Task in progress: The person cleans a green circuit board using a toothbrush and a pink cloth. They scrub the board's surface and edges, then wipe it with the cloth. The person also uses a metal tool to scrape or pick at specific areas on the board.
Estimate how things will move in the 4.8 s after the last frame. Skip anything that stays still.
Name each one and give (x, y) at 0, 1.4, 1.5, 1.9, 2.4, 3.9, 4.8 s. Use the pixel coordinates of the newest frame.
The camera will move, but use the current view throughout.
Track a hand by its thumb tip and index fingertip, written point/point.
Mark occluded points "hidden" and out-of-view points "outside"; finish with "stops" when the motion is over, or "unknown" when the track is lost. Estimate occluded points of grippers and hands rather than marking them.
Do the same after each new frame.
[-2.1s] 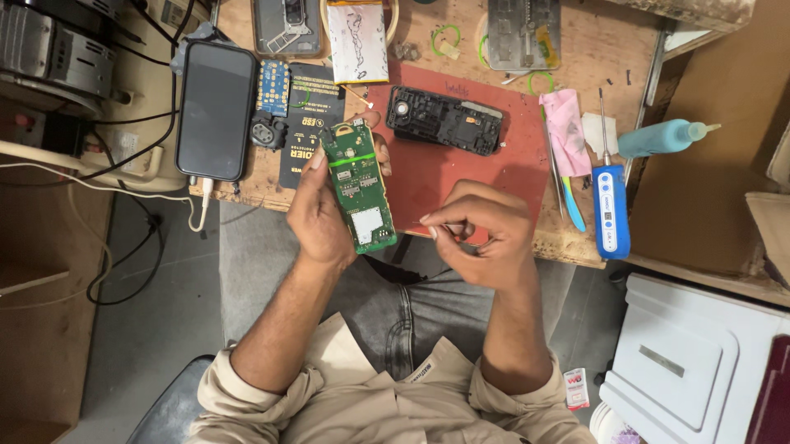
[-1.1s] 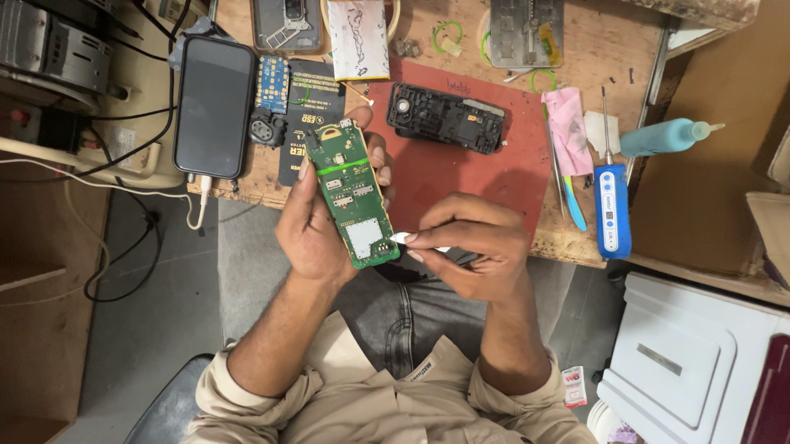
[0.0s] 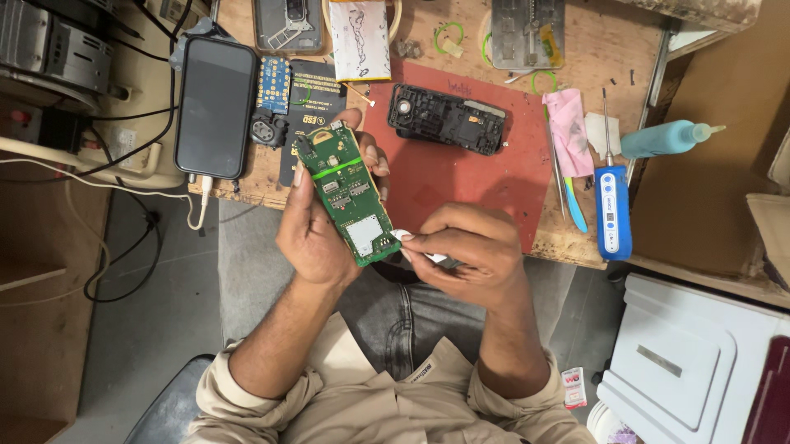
small metal scalpel blade: (411, 241) (407, 242) (409, 242) (407, 241) (407, 241) (408, 238) (375, 255)
left hand: (294, 167)/(352, 123) (297, 171)/(354, 124) (298, 172)/(354, 124) (298, 171)/(355, 125) (303, 172)/(356, 125) (285, 161)/(328, 107) (281, 168)/(318, 112)
right hand: (404, 245)/(409, 239) (405, 246)/(406, 238) (405, 246)/(406, 238) (405, 245)/(405, 235) (407, 244)/(407, 233) (411, 238)/(409, 229) (389, 255)/(384, 245)

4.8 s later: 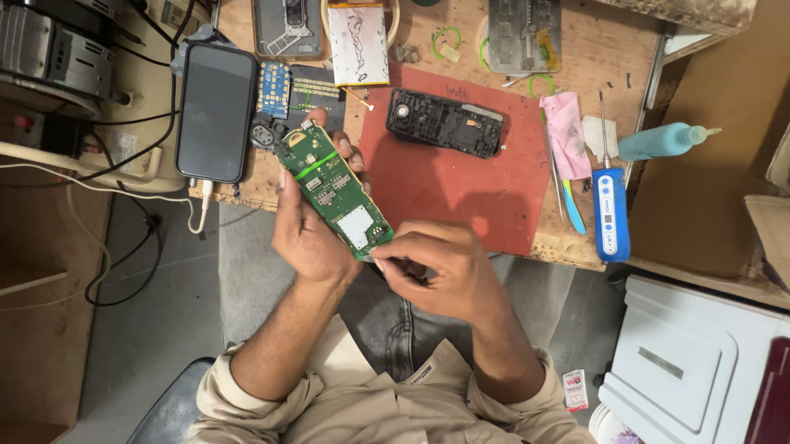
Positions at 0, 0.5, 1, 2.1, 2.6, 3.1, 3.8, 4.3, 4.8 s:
green circuit board: (333, 191) (333, 191) (350, 191) (378, 176) (392, 181) (416, 197) (431, 231) (443, 271) (399, 220)
small metal scalpel blade: (374, 258) (375, 258) (400, 229) (435, 205) (433, 205) (457, 211) (476, 241) (499, 254) (470, 174)
blue toothbrush: (571, 205) (571, 205) (571, 205) (571, 205) (571, 205) (571, 205) (571, 205) (571, 205) (550, 198)
left hand: (280, 172)/(317, 116) (275, 173)/(310, 119) (300, 170)/(337, 119) (360, 213)/(321, 151) (370, 224)/(335, 168) (374, 237)/(358, 171) (387, 261)/(393, 193) (392, 285)/(420, 214) (415, 195)/(429, 165)
right hand: (388, 258)/(383, 248) (388, 259)/(384, 248) (415, 237)/(410, 225) (441, 214)/(450, 213) (444, 216)/(454, 213) (469, 219)/(482, 211) (484, 241)/(506, 235) (518, 237)/(535, 238) (526, 170)/(535, 160)

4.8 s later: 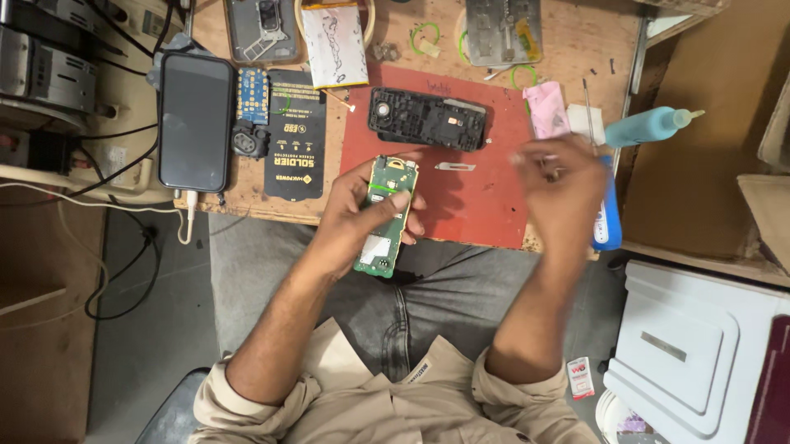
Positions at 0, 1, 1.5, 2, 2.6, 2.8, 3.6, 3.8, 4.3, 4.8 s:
green circuit board: (385, 217) (380, 221) (377, 226) (378, 223) (369, 214) (381, 217) (385, 221) (391, 223) stops
blue toothbrush: (533, 188) (502, 180) (458, 189) (450, 190) (455, 196) (416, 198) (443, 190) (453, 187) (455, 187) (444, 201)
pink cloth: (547, 111) (486, 205) (472, 223) (467, 225) (474, 231) (443, 224) (465, 228) (482, 217) (476, 222) (473, 233)
left hand: (399, 192)/(413, 161) (405, 207)/(410, 184) (409, 222)/(414, 196) (405, 232)/(418, 187) (392, 224)/(405, 174) (405, 228)/(418, 177) (404, 213)/(421, 196) (406, 217)/(420, 209) (407, 224)/(422, 216) (405, 223)/(420, 215)
right hand: (512, 161)/(520, 151) (510, 188)/(505, 168) (477, 205)/(464, 193) (479, 202)/(462, 188) (469, 201)/(459, 188) (457, 202)/(442, 188) (465, 195)/(465, 186) (474, 192)/(471, 185) (475, 192)/(467, 180) (467, 203)/(465, 196)

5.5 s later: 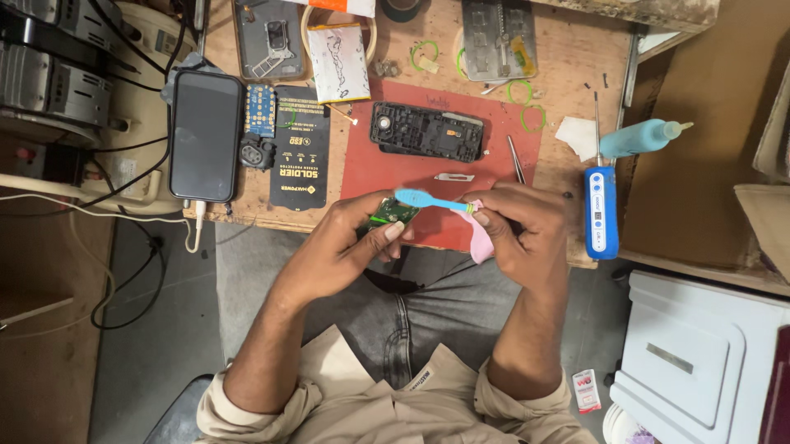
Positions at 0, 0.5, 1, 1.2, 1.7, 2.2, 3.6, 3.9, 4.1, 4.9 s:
green circuit board: (388, 222) (386, 221) (379, 227) (376, 228) (365, 224) (363, 218) (329, 205) (325, 204) (316, 204) (274, 201)
blue toothbrush: (452, 205) (442, 198) (435, 210) (450, 196) (443, 208) (409, 212) (404, 231) (395, 236) (405, 235) (375, 217)
pink cloth: (479, 238) (464, 227) (455, 210) (472, 226) (472, 237) (448, 237) (443, 244) (417, 232) (448, 256) (404, 247)
left hand: (398, 227)/(408, 218) (403, 227)/(416, 198) (404, 237)/(415, 204) (406, 235)/(419, 198) (377, 198)/(405, 176) (326, 160)/(393, 167) (269, 156)/(338, 146) (258, 158)/(328, 147) (243, 166)/(306, 142) (192, 199)/(241, 150)
right hand: (471, 207)/(470, 200) (470, 206)/(466, 194) (469, 205)/(462, 196) (468, 199)/(463, 189) (464, 213)/(467, 203) (429, 216)/(429, 207) (424, 228)/(423, 222) (420, 231)/(423, 224) (427, 231)/(428, 225) (394, 221)/(392, 221)

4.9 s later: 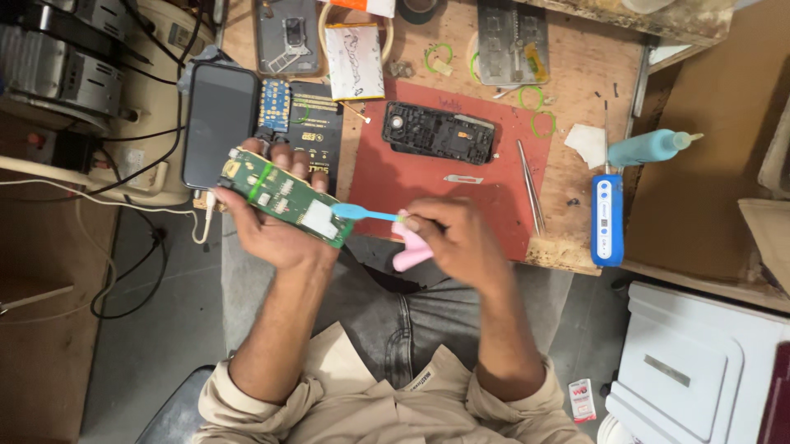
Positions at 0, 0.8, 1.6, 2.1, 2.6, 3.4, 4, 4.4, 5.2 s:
green circuit board: (288, 197) (300, 195) (350, 201) (348, 199) (358, 208) (374, 218) (352, 199) (356, 202) (347, 203)
blue toothbrush: (385, 217) (376, 242) (410, 214) (393, 218) (389, 247) (401, 240) (405, 244) (408, 241) (416, 213)
pink cloth: (412, 248) (396, 240) (438, 222) (423, 225) (412, 231) (427, 233) (428, 234) (434, 232) (445, 223)
left hand: (209, 192)/(258, 146) (222, 183)/(286, 151) (304, 160)/(366, 150) (301, 160)/(364, 144) (326, 158)/(392, 171) (375, 167)/(419, 174) (304, 148)/(373, 146) (307, 153)/(377, 149) (289, 166)/(362, 152)
right hand: (404, 221)/(402, 221) (406, 233)/(406, 227) (421, 215)/(422, 206) (417, 213)/(420, 203) (414, 234)/(417, 220) (418, 243)/(414, 228) (423, 246)/(425, 230) (429, 242)/(429, 226) (432, 217)/(434, 205)

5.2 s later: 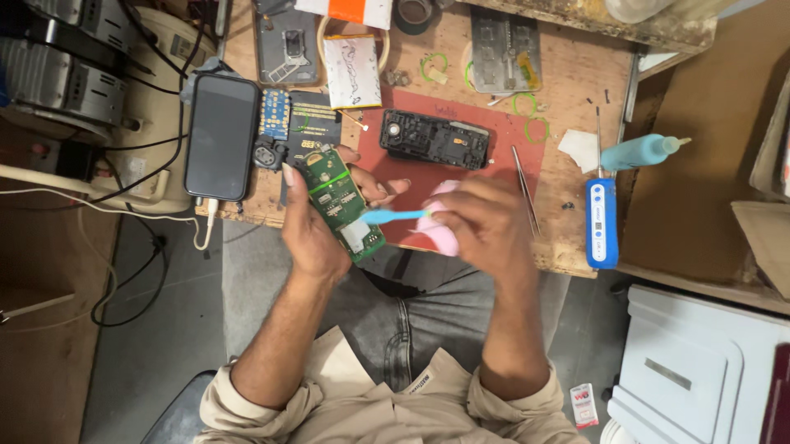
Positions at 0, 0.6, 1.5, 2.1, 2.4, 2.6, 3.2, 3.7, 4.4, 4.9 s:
green circuit board: (342, 206) (354, 203) (369, 206) (377, 208) (376, 222) (373, 228) (370, 228) (373, 233) (366, 229) (349, 215)
blue toothbrush: (411, 215) (404, 201) (401, 204) (404, 197) (412, 191) (432, 187) (443, 188) (413, 202) (443, 187) (401, 233)
pink cloth: (439, 223) (430, 212) (437, 205) (441, 198) (445, 193) (456, 206) (455, 212) (450, 183) (458, 211) (431, 234)
left hand: (284, 170)/(356, 155) (299, 171)/(371, 157) (321, 170)/(392, 154) (330, 171)/(395, 161) (346, 180)/(404, 169) (344, 181)/(403, 168) (347, 186)/(409, 172) (346, 186)/(420, 182) (334, 175)/(401, 184) (305, 160)/(377, 166)
right hand: (427, 218)/(428, 206) (430, 205)/(433, 194) (427, 202)/(433, 187) (434, 199)/(440, 181) (444, 194)/(445, 179) (452, 191)/(455, 176) (454, 192)/(455, 178) (437, 203)/(444, 185) (454, 191)/(457, 180) (426, 231)/(423, 221)

